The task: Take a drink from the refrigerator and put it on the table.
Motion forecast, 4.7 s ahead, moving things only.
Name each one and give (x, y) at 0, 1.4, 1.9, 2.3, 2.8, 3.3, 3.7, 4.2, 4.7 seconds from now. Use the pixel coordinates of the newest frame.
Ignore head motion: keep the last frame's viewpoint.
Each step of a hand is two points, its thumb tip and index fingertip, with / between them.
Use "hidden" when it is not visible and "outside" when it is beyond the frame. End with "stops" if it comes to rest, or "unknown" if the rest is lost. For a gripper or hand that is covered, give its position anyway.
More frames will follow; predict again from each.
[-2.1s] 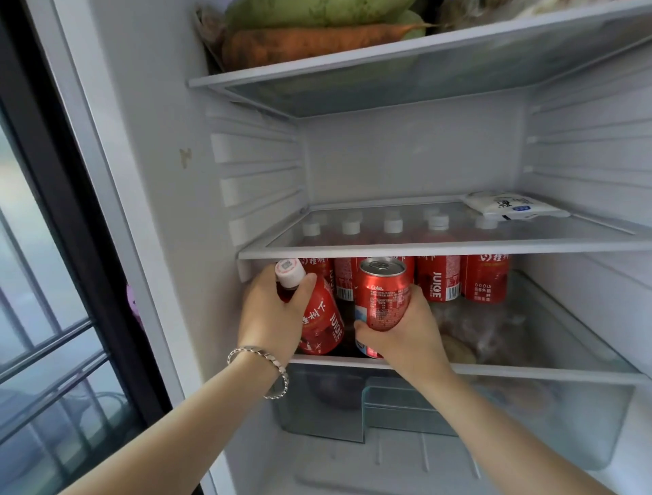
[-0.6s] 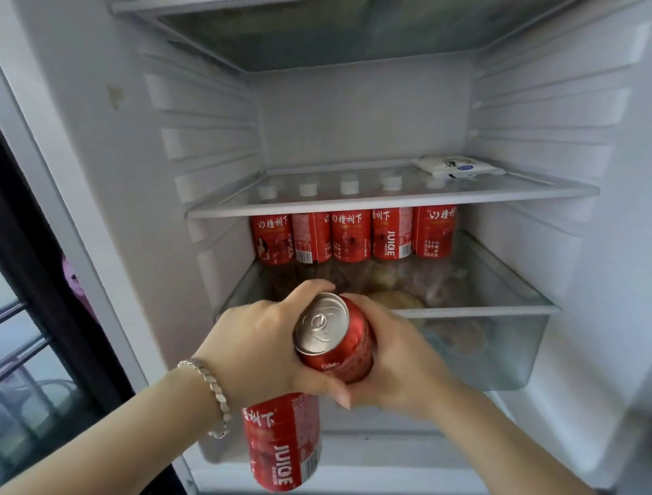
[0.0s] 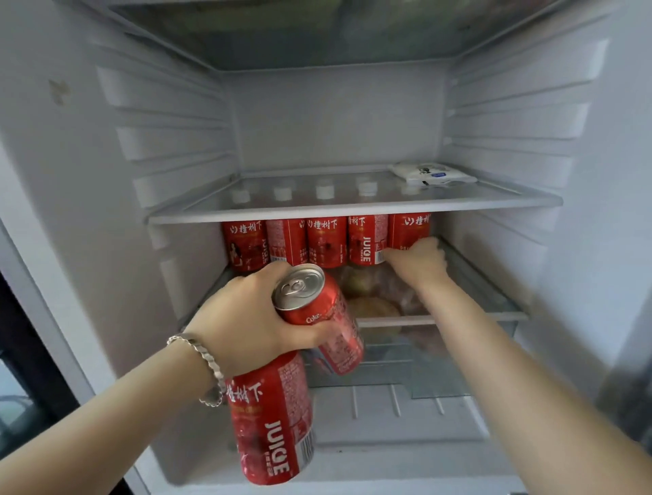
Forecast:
red cola can: (319, 318) (289, 328) outside hidden hidden hidden hidden hidden hidden
red juice bottle with white cap: (269, 403) (235, 413) outside hidden hidden hidden hidden hidden hidden
red juice bottle with white cap: (410, 231) (398, 296) (316, 450) hidden hidden hidden hidden hidden hidden
left hand: (338, 332)/(311, 289) (322, 347)/(302, 291) (237, 472)/(172, 395) unknown
right hand: (375, 249)/(417, 244) (382, 252)/(402, 257) (240, 394)/(264, 374) unknown

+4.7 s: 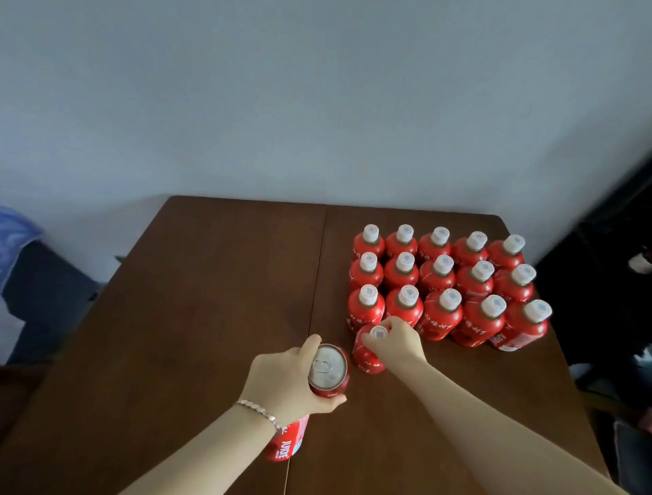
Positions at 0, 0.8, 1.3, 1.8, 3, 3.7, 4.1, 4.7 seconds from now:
red cola can: (328, 371) (422, 384) (464, 351) (455, 344) (473, 370) hidden hidden hidden
red juice bottle with white cap: (286, 434) (369, 443) (414, 343) (408, 345) (408, 345) hidden hidden hidden
left hand: (349, 385)/(325, 324) (432, 404)/(411, 345) (436, 346)/(426, 303) (375, 329)/(335, 309) (471, 403)/(472, 421) unknown
right hand: (365, 334)/(375, 336) (412, 425)/(392, 351) (434, 373)/(459, 338) (426, 365)/(461, 333) (531, 439)/(521, 420) unknown

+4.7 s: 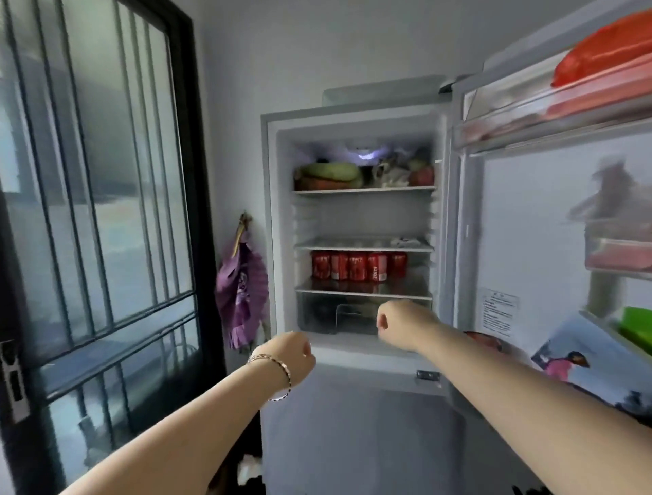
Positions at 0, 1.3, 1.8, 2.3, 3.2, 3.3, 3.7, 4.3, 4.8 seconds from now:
red juice bottle with white cap: (378, 264) (370, 270) (363, 271) (376, 270) (323, 273) (323, 272) (322, 274) (321, 275) (314, 287)
red juice bottle with white cap: (358, 264) (358, 264) (358, 264) (358, 264) (358, 264) (358, 264) (356, 270) (345, 271) (341, 278)
left hand: (308, 349)/(309, 356) (344, 277)/(347, 274) (357, 252)/(355, 255) (351, 246)/(351, 260) (334, 256)/(329, 256) (334, 256)/(329, 256) (330, 254)/(326, 257) (342, 271)/(337, 261) (342, 267)/(333, 272)
right hand: (380, 329)/(378, 332) (353, 283)/(372, 277) (345, 285)/(366, 275) (369, 262)/(375, 268) (352, 272)/(370, 268) (348, 271)/(369, 262) (343, 280)/(361, 266) (336, 289)/(344, 264) (337, 275)/(343, 273)

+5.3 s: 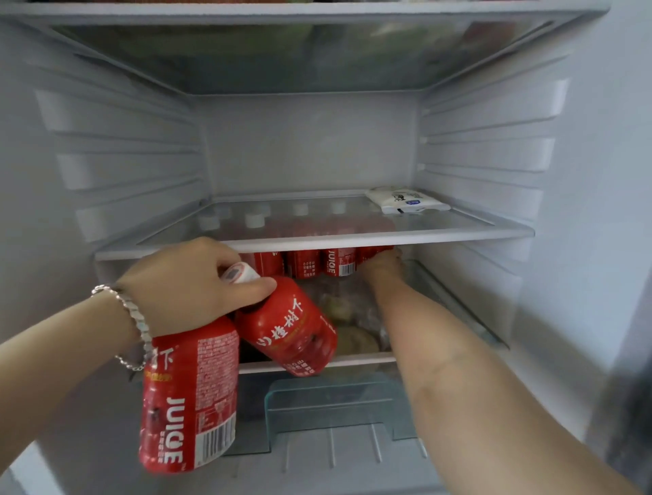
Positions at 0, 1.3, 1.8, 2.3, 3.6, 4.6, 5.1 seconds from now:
red juice bottle with white cap: (189, 386) (183, 384) (125, 450) hidden hidden hidden hidden
red juice bottle with white cap: (282, 322) (255, 329) (198, 374) hidden hidden hidden hidden
red juice bottle with white cap: (375, 243) (372, 319) (330, 358) outside hidden hidden hidden
left hand: (283, 281)/(247, 296) (279, 281)/(227, 295) (259, 327)/(211, 324) unknown
right hand: (358, 261)/(391, 256) (353, 270)/(366, 282) (288, 341)/(318, 329) unknown

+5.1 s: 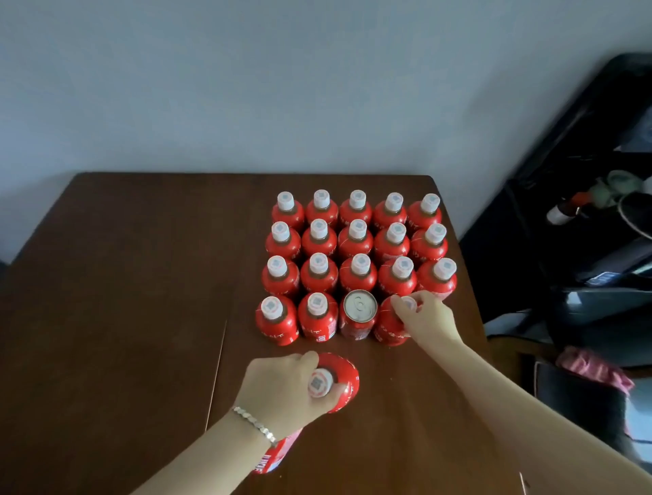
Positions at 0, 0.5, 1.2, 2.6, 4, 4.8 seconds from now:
red juice bottle with white cap: (277, 444) (359, 417) (345, 379) (276, 362) hidden hidden
red juice bottle with white cap: (332, 382) (408, 377) (442, 320) (439, 321) hidden hidden
left hand: (356, 381)/(325, 358) (435, 381)/(398, 359) (356, 394)/(342, 378) (296, 359)/(254, 328) unknown
right hand: (394, 296)/(403, 303) (397, 409)/(389, 351) (429, 314)/(452, 315) (394, 353)/(407, 340) unknown

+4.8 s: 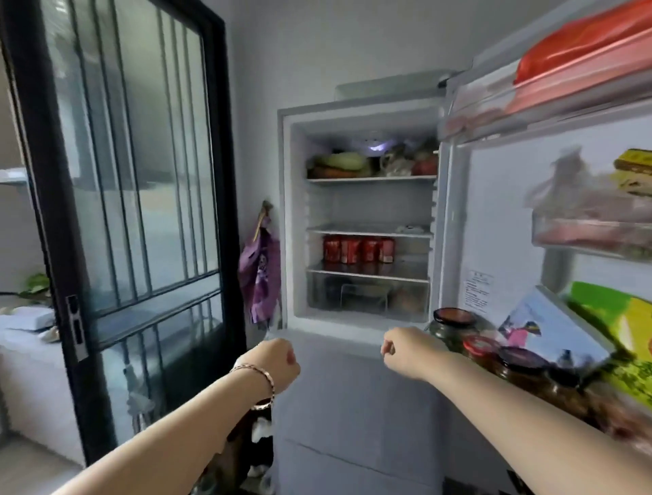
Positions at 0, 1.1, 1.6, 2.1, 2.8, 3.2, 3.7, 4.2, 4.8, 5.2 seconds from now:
red juice bottle with white cap: (350, 249) (348, 246) (341, 246) (334, 251) (337, 253) (336, 254) (335, 256) (320, 262) (311, 274) (311, 275)
red juice bottle with white cap: (387, 249) (387, 249) (387, 249) (387, 249) (386, 248) (381, 248) (362, 254) (340, 254) (335, 266) (337, 269)
left hand: (293, 360)/(293, 365) (328, 262)/(332, 261) (340, 246)/(337, 239) (344, 240)/(336, 242) (343, 241)/(336, 243) (343, 241)/(337, 243) (344, 239)/(340, 238) (346, 251)/(336, 249) (340, 252)/(331, 261) (341, 253)/(333, 262)
right hand: (389, 354)/(382, 358) (337, 257)/(354, 255) (329, 264)/(347, 255) (345, 278)/(343, 261) (382, 257)/(396, 256) (369, 257)/(393, 252) (349, 269)/(368, 257) (339, 275)/(344, 251) (351, 258)/(371, 257) (357, 252)/(374, 250)

